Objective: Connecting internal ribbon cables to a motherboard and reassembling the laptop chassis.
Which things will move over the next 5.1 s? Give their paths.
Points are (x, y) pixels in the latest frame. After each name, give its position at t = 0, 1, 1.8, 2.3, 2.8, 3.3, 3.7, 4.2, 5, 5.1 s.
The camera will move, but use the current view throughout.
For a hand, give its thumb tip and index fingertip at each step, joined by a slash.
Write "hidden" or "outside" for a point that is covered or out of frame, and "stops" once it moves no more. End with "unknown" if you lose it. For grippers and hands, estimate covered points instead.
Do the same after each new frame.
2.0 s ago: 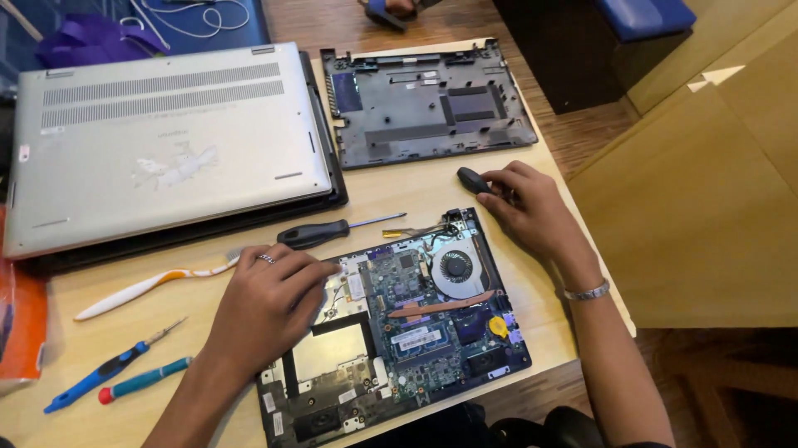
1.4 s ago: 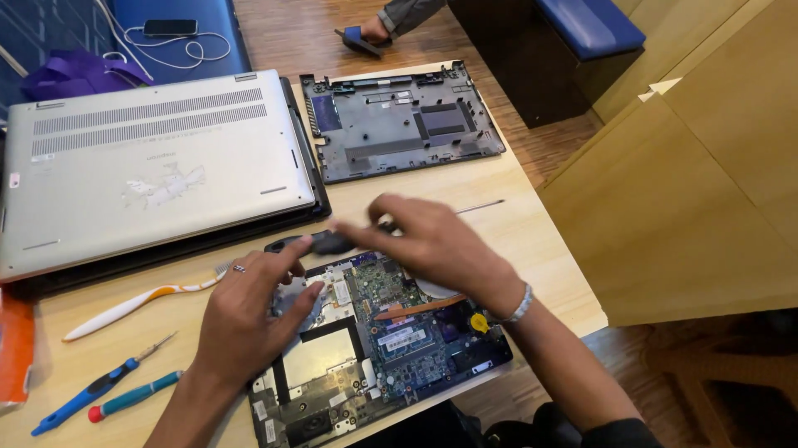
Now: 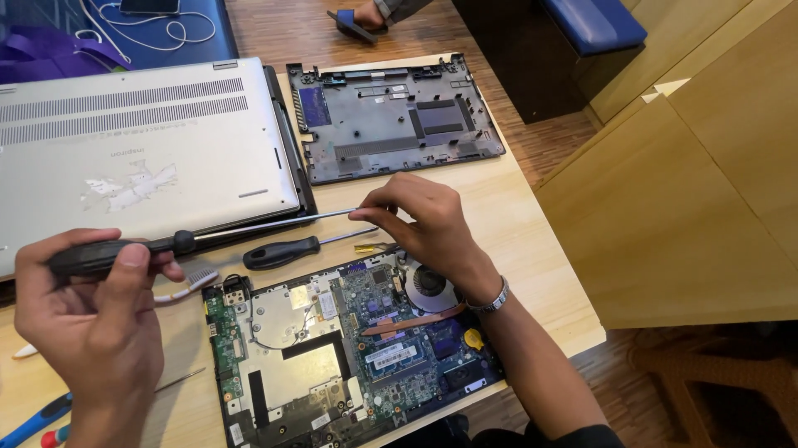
long black-handled screwdriver: (199, 238) (186, 246) (161, 247) (64, 275) (36, 290) (33, 296) (7, 301) (25, 293) outside outside
left hand: (138, 247)/(108, 240) (102, 239)/(92, 263) (71, 248)/(68, 240) outside outside outside outside outside outside outside
right hand: (352, 218)/(365, 211) (356, 218)/(354, 220) (339, 237)/(339, 232) (326, 256)/(323, 246) (328, 307)/(313, 300) (338, 310)/(305, 304) (338, 322)/(307, 307) (336, 304)/(312, 303) (260, 310)/(229, 289) (258, 306)/(228, 291)

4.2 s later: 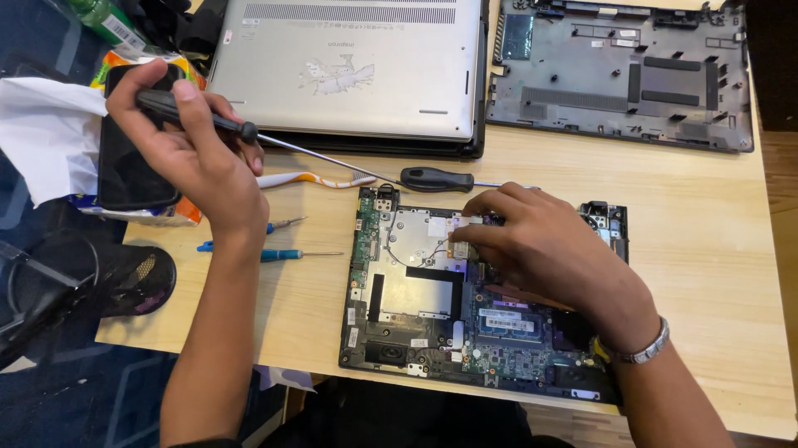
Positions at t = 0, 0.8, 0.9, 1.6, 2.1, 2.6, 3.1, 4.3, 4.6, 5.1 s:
long black-handled screwdriver: (264, 138) (224, 136) (221, 137) (221, 145) (232, 147) (280, 137) (499, 184) (567, 188) stops
left hand: (178, 87)/(164, 76) (103, 92)/(105, 79) (99, 92)/(96, 79) (93, 101)/(90, 90) (120, 99)/(115, 93) (205, 91)/(187, 98) (462, 200)/(432, 197) (381, 302)/(386, 291) (374, 292)/(377, 289) (368, 282)/(373, 282)
right hand: (476, 249)/(453, 239) (406, 226)/(386, 197) (406, 222)/(385, 198) (416, 235)/(391, 197) (416, 221)/(398, 187) (593, 214)/(583, 205) (645, 199)/(638, 189) (604, 236)/(600, 212) (606, 225)/(597, 219) (613, 299)/(581, 226)

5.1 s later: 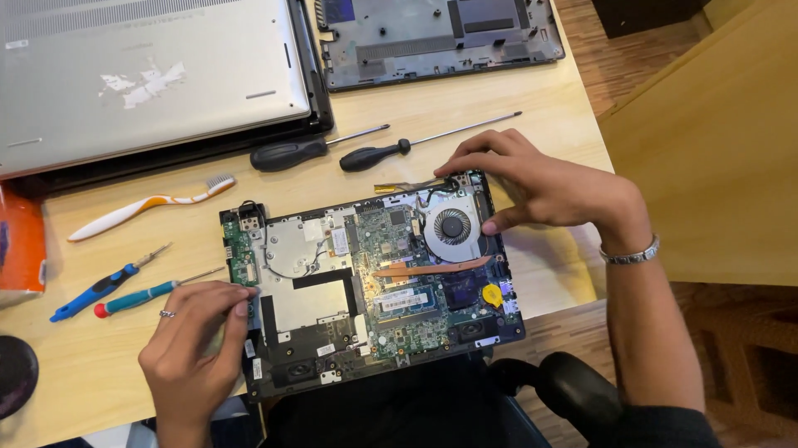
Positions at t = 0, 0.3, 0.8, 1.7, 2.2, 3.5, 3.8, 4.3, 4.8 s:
left hand: (241, 299)/(246, 297) (381, 314)/(391, 274) (481, 295)/(486, 243) (436, 263)/(486, 250) (470, 257)/(470, 251) (440, 214)/(453, 211) (447, 199)/(472, 198) (454, 232)/(472, 218) (470, 263)/(456, 260)
right hand: (483, 235)/(439, 176) (478, 230)/(440, 154) (485, 228)/(456, 156) (487, 243)/(460, 171) (494, 256)/(461, 182) (493, 235)/(475, 182) (490, 236)/(477, 188) (489, 237)/(479, 187) (495, 233)/(480, 194)

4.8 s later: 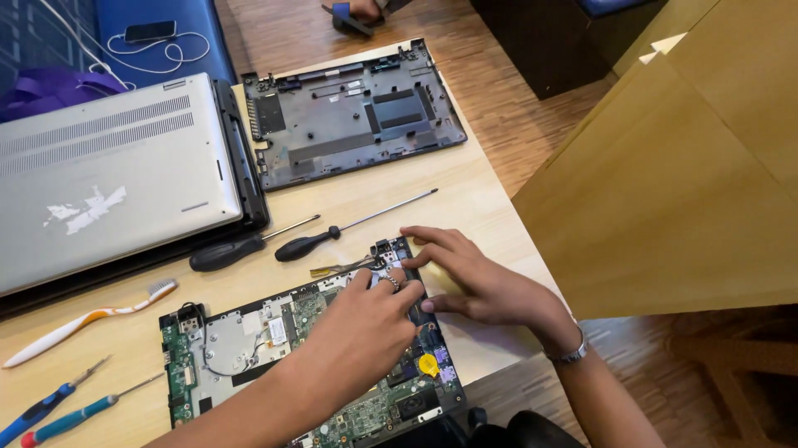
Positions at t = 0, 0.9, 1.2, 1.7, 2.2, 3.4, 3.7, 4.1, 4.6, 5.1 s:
left hand: (407, 337)/(396, 335) (382, 362)/(395, 326) (374, 359)/(392, 328) (372, 356)/(389, 330) (322, 365)/(336, 341) (195, 325)/(204, 310) (194, 325)/(203, 310) (189, 325)/(198, 307) (179, 325)/(185, 309) (200, 329)/(207, 309)

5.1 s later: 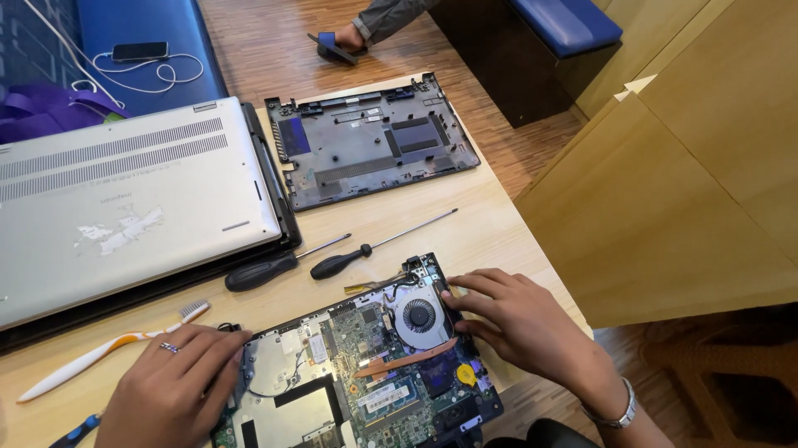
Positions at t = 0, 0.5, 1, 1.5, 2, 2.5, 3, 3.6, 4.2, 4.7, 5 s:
opened laptop with exposed motherboard: (355, 376) (358, 377) (360, 374) (360, 375) (358, 376) (356, 382) (359, 385) (353, 397) stops
left hand: (240, 355)/(245, 335) (246, 360)/(251, 340) (249, 359)/(255, 339) (249, 358)/(255, 338) (249, 361)/(254, 343) (251, 355)/(252, 340) (253, 359)/(256, 345) (250, 359)/(251, 351) (251, 357)/(253, 349) (252, 360)/(254, 346) (249, 352)/(251, 339)
right hand: (457, 325)/(444, 299) (472, 322)/(454, 309) (479, 306)/(455, 303) (486, 303)/(473, 321) (486, 311)/(471, 323) (471, 305)/(454, 309) (486, 303)/(465, 317) (462, 332)/(437, 307) (497, 323)/(413, 315) (505, 328)/(431, 306) (493, 333)/(426, 309)

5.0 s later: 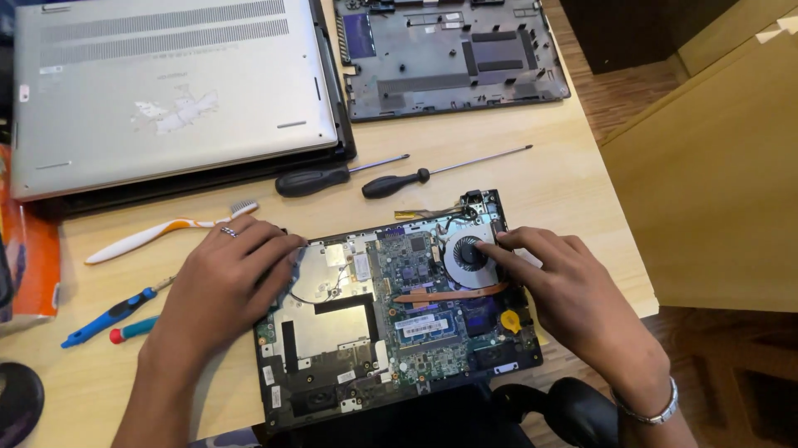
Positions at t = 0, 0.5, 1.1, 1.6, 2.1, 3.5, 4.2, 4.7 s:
left hand: (296, 255)/(298, 244) (295, 250)/(300, 242) (291, 252)/(295, 240) (349, 264)/(349, 254) (237, 367)/(243, 349) (281, 319)/(283, 306) (278, 319)/(283, 299) (273, 324)/(278, 309)
right hand: (548, 282)/(481, 245) (547, 297)/(477, 250) (530, 292)/(477, 246) (541, 296)/(476, 262) (546, 282)/(479, 250) (478, 253)/(480, 238) (516, 266)/(486, 244) (523, 272)/(473, 241)

